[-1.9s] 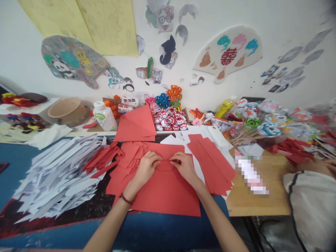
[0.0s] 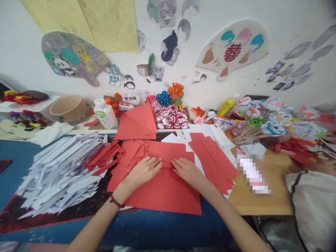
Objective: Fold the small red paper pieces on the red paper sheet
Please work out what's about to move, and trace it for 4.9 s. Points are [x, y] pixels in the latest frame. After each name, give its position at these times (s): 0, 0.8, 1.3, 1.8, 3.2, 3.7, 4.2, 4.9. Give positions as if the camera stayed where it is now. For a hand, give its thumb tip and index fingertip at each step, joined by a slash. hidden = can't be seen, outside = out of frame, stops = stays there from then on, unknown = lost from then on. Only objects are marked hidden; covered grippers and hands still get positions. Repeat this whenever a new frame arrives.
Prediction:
small red paper piece: [167, 165] [166, 162] [168, 160] [167, 162] [165, 163] [165, 166] [105, 152] hidden
left hand: [159, 169]/[163, 163] [160, 161]/[158, 162] [158, 161]/[165, 156] [164, 160]/[163, 161] [158, 168]/[160, 168] [160, 169]/[161, 170] [118, 158]/[119, 148] [130, 152]/[126, 156]
right hand: [177, 168]/[170, 164] [173, 162]/[175, 165] [175, 161]/[172, 157] [169, 163]/[170, 165] [172, 164]/[170, 164] [174, 165]/[170, 168] [175, 156]/[165, 154] [170, 161]/[162, 162]

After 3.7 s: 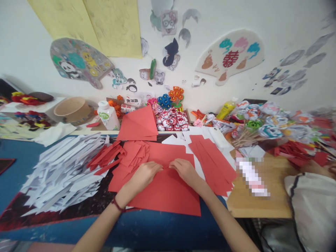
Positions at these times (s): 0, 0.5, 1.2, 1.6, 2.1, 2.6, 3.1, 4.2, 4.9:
small red paper piece: [165, 167] [109, 151] hidden hidden hidden hidden hidden hidden hidden
small red paper piece: hidden hidden hidden [127, 147] [168, 167] [168, 166] [168, 170] [168, 170] [172, 163]
left hand: [161, 170]/[162, 170] [120, 158]/[121, 148] [132, 152]/[128, 156] [129, 152]/[128, 156] [160, 170]/[164, 169] [159, 170]/[165, 165] [159, 177]/[166, 169] [157, 180]/[165, 170] [161, 169]/[165, 165]
right hand: [174, 166]/[170, 168] [176, 158]/[165, 155] [171, 162]/[162, 163] [172, 162]/[162, 164] [177, 171]/[172, 170] [176, 164]/[173, 166] [176, 178]/[169, 169] [178, 179]/[173, 169] [186, 166]/[182, 162]

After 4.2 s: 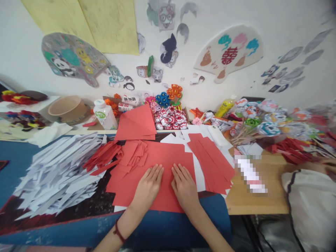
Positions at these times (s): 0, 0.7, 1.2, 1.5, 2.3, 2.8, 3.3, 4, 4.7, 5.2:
small red paper piece: [167, 169] [171, 162] [169, 167] [168, 165] [166, 173] [167, 174] [166, 176] stops
left hand: [156, 180]/[164, 169] [160, 169]/[163, 164] [159, 165]/[163, 158] [167, 161]/[164, 157] [164, 160]/[160, 168] [162, 163]/[162, 165] [161, 165]/[166, 163] [160, 170]/[167, 164] [155, 178]/[162, 172] [155, 179]/[162, 171]
right hand: [177, 178]/[172, 168] [185, 166]/[181, 161] [170, 162]/[170, 164] [167, 166]/[166, 164] [169, 162]/[169, 165] [172, 160]/[170, 161] [172, 165]/[166, 164] [173, 169]/[165, 164] [173, 172]/[164, 164] [180, 176]/[170, 166]

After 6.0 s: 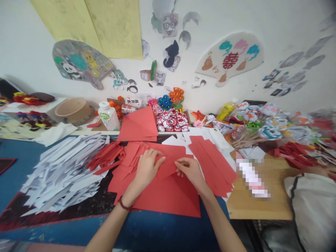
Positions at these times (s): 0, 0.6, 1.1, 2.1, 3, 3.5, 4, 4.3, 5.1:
small red paper piece: [167, 168] [168, 169] [166, 173] [166, 174] [170, 179] stops
left hand: [163, 157]/[162, 157] [162, 161]/[160, 166] [161, 162]/[163, 163] [160, 169]/[166, 163] [160, 174]/[171, 164] [162, 173]/[171, 164] [160, 172]/[171, 166] [159, 173]/[172, 166] [162, 176]/[171, 166]
right hand: [175, 161]/[176, 164] [171, 162]/[172, 162] [170, 161]/[169, 163] [171, 166]/[164, 161] [176, 175]/[172, 166] stops

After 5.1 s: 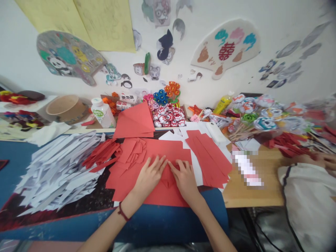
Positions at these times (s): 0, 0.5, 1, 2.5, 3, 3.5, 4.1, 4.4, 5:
small red paper piece: [167, 175] [167, 177] [168, 175] [165, 166] stops
left hand: [160, 171]/[168, 161] [154, 174]/[165, 165] [159, 173]/[168, 163] [158, 165]/[159, 164] [160, 163]/[161, 161] [158, 162]/[164, 161] [158, 167]/[163, 166] [160, 168]/[166, 165] [155, 170]/[165, 162]
right hand: [175, 170]/[168, 161] [176, 171]/[169, 162] [178, 171]/[169, 161] [174, 167]/[173, 165] [173, 164]/[171, 162] [173, 162]/[167, 162] [173, 166]/[169, 166] [173, 168]/[166, 164] [177, 171]/[169, 162]

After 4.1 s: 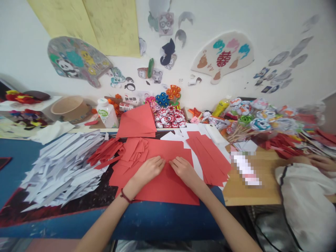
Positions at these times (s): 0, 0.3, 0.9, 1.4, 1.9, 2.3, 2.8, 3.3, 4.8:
left hand: [159, 165]/[165, 164] [162, 166]/[167, 164] [157, 168]/[167, 161] [159, 169]/[162, 166] [159, 165]/[159, 167] [159, 167]/[160, 167] [159, 163]/[157, 166] [158, 164]/[164, 161] [160, 166]/[162, 166]
right hand: [174, 164]/[170, 165] [174, 166]/[168, 162] [178, 169]/[171, 160] [172, 171]/[171, 164] [174, 166]/[172, 167] [173, 166]/[171, 166] [172, 164]/[174, 166] [174, 163]/[177, 160] [173, 163]/[171, 166]

